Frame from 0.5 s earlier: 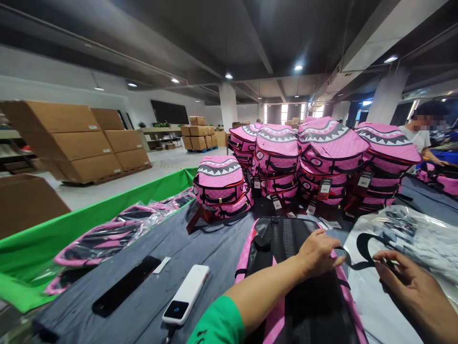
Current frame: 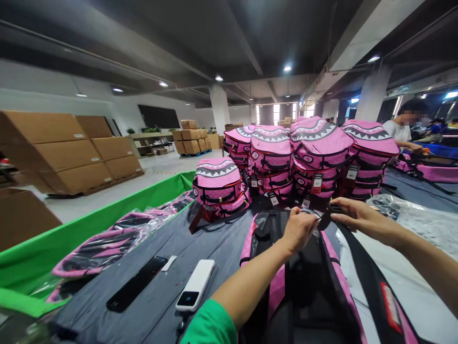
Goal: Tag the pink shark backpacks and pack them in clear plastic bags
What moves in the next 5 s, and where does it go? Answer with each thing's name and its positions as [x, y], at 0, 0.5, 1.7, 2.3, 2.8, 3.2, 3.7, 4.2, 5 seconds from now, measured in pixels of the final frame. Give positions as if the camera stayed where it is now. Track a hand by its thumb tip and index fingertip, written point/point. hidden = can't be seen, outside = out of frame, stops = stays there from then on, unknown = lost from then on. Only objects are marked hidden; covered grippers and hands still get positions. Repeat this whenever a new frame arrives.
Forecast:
pink shark backpack with black straps: [299, 285] [292, 264] [302, 295] [298, 285] [289, 271] [291, 279] [287, 285] [291, 285] [291, 303]
left hand: [321, 223]/[321, 222] [309, 274]/[290, 290] [277, 247]/[274, 242] [307, 262]/[290, 236] [290, 246]/[281, 233] [287, 242]/[281, 231] [300, 323]/[293, 318] [296, 320]/[295, 299] outside/[302, 300]
right hand: [329, 211]/[327, 210] [286, 219]/[289, 215] [297, 242]/[294, 240] [292, 229]/[290, 228] [291, 224]/[291, 219] [290, 240]/[286, 234] [277, 278]/[268, 268] [282, 279]/[272, 274] [291, 263]/[281, 252]

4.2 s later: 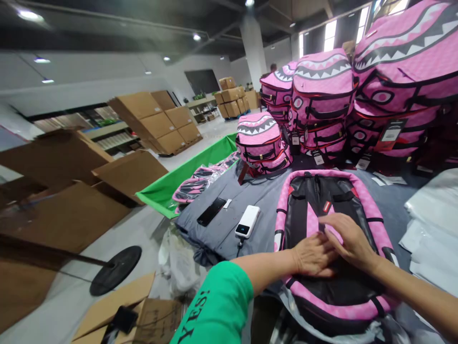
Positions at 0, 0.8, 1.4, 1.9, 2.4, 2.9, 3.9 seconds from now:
pink shark backpack with black straps: [331, 239] [330, 252] [324, 235] stops
clear plastic bag: hidden hidden outside outside outside [377, 218] [373, 254]
left hand: [333, 266]/[334, 251] [347, 296]/[344, 254] [330, 227]/[324, 205] unknown
right hand: [323, 233]/[312, 226] [334, 221]/[323, 208] [435, 205]/[443, 212] unknown

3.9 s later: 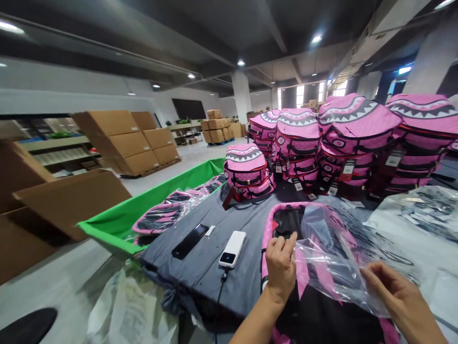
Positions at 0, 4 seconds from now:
clear plastic bag: [343, 256] [310, 243]
left hand: [283, 244]/[294, 231] [302, 297]/[305, 299]
right hand: [356, 274]/[360, 284] [380, 303]/[370, 297]

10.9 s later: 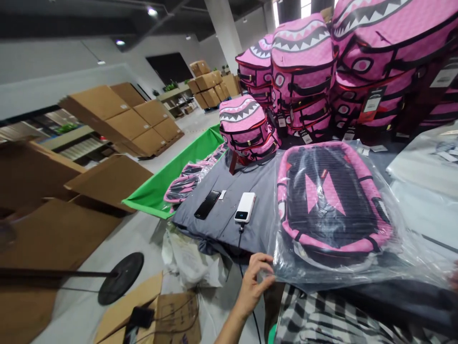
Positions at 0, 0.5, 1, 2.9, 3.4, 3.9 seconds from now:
clear plastic bag: [340, 218] [339, 217] [338, 216] [330, 215] [328, 209] hidden
left hand: [273, 279]/[270, 273] [273, 233]/[272, 230] [345, 274]/[330, 252] [319, 243]/[316, 250] [325, 242]/[312, 250] unknown

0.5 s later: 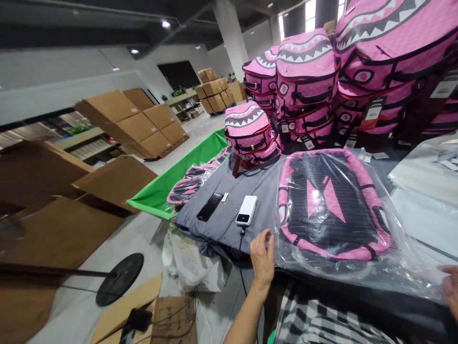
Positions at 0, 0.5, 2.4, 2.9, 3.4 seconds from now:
clear plastic bag: [340, 222] [339, 221] [332, 219] [329, 214] hidden
left hand: [275, 235]/[274, 233] [345, 279]/[330, 256] [320, 247]/[317, 254] [326, 246]/[313, 254] unknown

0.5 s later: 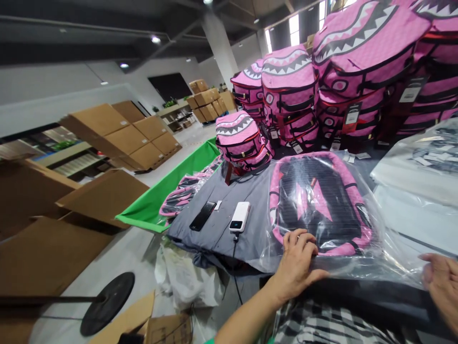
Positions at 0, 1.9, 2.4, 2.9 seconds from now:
clear plastic bag: [326, 220] [319, 218] [316, 213] hidden
left hand: [332, 275]/[318, 254] [309, 246]/[306, 254] [313, 245]/[303, 254] unknown

